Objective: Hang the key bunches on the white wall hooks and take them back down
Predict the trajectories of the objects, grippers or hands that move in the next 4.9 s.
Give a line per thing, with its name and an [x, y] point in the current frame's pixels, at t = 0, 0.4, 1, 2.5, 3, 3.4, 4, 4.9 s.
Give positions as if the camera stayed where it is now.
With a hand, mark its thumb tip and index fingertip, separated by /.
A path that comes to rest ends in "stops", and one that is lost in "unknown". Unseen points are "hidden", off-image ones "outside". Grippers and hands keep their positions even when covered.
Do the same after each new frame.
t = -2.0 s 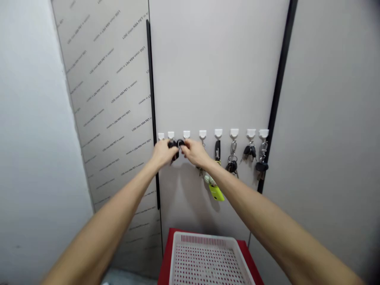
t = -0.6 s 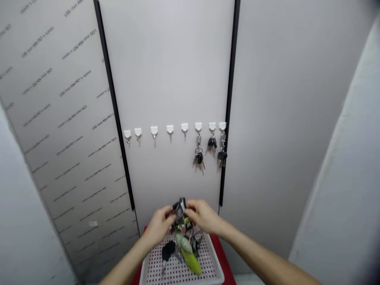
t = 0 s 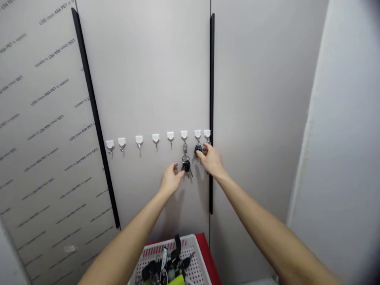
brass key bunch with small black fob: [154, 265] outside outside outside outside outside outside hidden
black key bunch with metal clasp: [186, 162] [188, 152] [187, 159] [144, 222] [140, 260] [145, 273] [129, 282] hidden
bunch of black-headed keys: [198, 150] [200, 133] [188, 202] outside stops
black keys with silver carabiner and large ring: [208, 160] [208, 160] [208, 160] [207, 157] [196, 169] [179, 257] [174, 270] [176, 256]
left hand: [182, 175]/[179, 168] [182, 141]/[185, 142] [181, 152]/[185, 150] [134, 213]/[134, 212] [131, 262]/[136, 261] [138, 272]/[143, 271] [152, 177]/[157, 201] [165, 250]/[163, 258]
right hand: [200, 153]/[202, 147] [202, 133]/[199, 133] [191, 200]/[188, 203] [211, 155]/[209, 156] [198, 161]/[196, 160] [184, 248]/[179, 251] [180, 170]/[177, 194] [172, 252]/[177, 253]

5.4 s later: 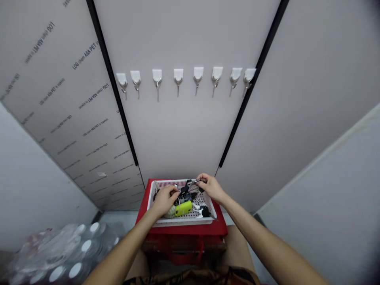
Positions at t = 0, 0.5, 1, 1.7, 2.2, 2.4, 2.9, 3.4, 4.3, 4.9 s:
black keys with silver carabiner and large ring: [197, 184] [195, 182] [241, 118] [239, 111] stops
small black key on a ring: hidden hidden hidden hidden hidden hidden [191, 182] [203, 148] [230, 98] [230, 98]
left hand: [178, 193]/[180, 194] [192, 173]/[192, 171] [229, 139]/[232, 127] [198, 163]/[201, 158] [181, 196]/[182, 192] [179, 197]/[182, 191] [178, 189]/[180, 181] [205, 151]/[205, 147] [193, 159]/[196, 153] [173, 195]/[178, 191]
right hand: [197, 184]/[196, 183] [195, 180]/[195, 178] [243, 107]/[240, 109] [244, 115]/[243, 112] [192, 196]/[190, 197] [190, 200]/[190, 198] [195, 178]/[197, 179] [211, 142]/[211, 145] [222, 131]/[218, 127] [186, 194]/[182, 190]

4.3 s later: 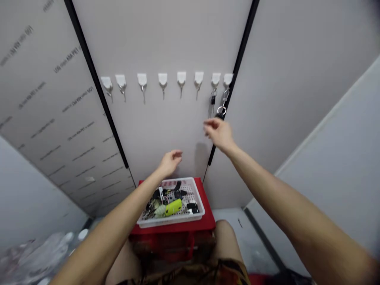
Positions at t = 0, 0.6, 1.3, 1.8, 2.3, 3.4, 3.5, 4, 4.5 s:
bunch of black-headed keys: [192, 208] [192, 208] [192, 208] [192, 208] [192, 208] [191, 208] [191, 204] [180, 179] [173, 174]
keys with black oval fob and red button: [180, 194] [179, 194] [176, 194] [183, 153] [199, 92] [193, 106] stops
left hand: [180, 160]/[183, 154] [163, 196]/[167, 191] [157, 196]/[162, 189] [189, 155]/[191, 150] [195, 97]/[193, 93] [179, 206]/[186, 203] [179, 206]/[185, 201] [181, 188]/[183, 185] [172, 176]/[174, 172]
right hand: [204, 132]/[201, 129] [175, 193]/[172, 190] [179, 196]/[176, 193] [185, 147]/[185, 145] [204, 85]/[200, 83] [191, 206]/[189, 205] [190, 201]/[190, 202] [181, 174]/[183, 177] [180, 173]/[176, 171]

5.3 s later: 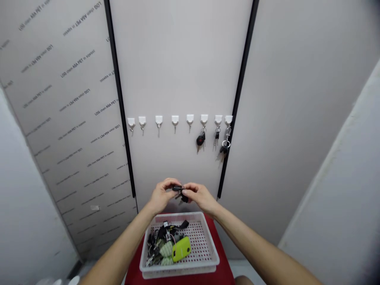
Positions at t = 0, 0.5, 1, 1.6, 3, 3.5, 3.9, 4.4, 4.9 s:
key bunch with neon green tag and black strap: [177, 248] [177, 248] [177, 248] [177, 248] [177, 248] [177, 248] [176, 243] [178, 214] [178, 190]
bunch of black-headed keys: [181, 192] [187, 158] [188, 132] [191, 138] [189, 136] stops
left hand: [180, 191]/[180, 187] [187, 160]/[186, 152] [185, 139]/[187, 133] [188, 140]/[190, 134] [175, 171]/[177, 164] [171, 229]/[172, 221] [173, 227]/[175, 225] [186, 203]/[187, 197] [182, 171]/[180, 165]
right hand: [183, 191]/[182, 192] [189, 151]/[188, 154] [191, 124]/[188, 127] [193, 132]/[189, 130] [196, 147]/[192, 145] [187, 231]/[180, 226] [184, 211]/[180, 211] [182, 182]/[182, 182] [180, 154]/[182, 153]

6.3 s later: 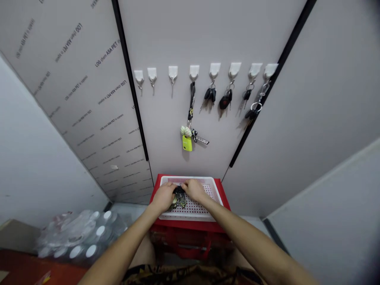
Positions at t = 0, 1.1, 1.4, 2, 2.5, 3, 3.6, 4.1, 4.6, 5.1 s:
brass key bunch with small black fob: [179, 201] [179, 201] [179, 201] [179, 201] [172, 200] [169, 170] [152, 105] [154, 110] stops
pair of black-headed keys: [179, 191] [168, 85] [171, 99] stops
right hand: [182, 184]/[183, 188] [174, 79]/[171, 84] [177, 96]/[175, 98] [178, 197]/[178, 195] [179, 186]/[177, 190] [171, 152]/[172, 155] [153, 80]/[148, 79] [161, 133]/[157, 129] [175, 195]/[171, 193] [175, 203]/[170, 200]

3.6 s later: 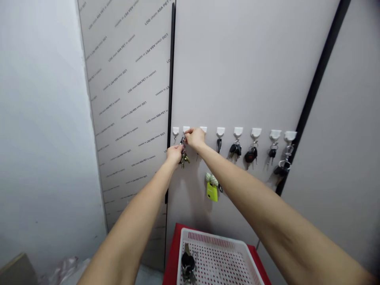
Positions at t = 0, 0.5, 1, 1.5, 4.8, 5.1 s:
left hand: [185, 144]/[186, 149] [177, 184]/[178, 179] [179, 244]/[183, 239] [180, 250]/[184, 243] unknown
right hand: [188, 136]/[184, 134] [191, 181]/[186, 175] [199, 261]/[193, 256] [200, 276]/[193, 268] [232, 271]/[229, 268] [233, 263]/[234, 271]

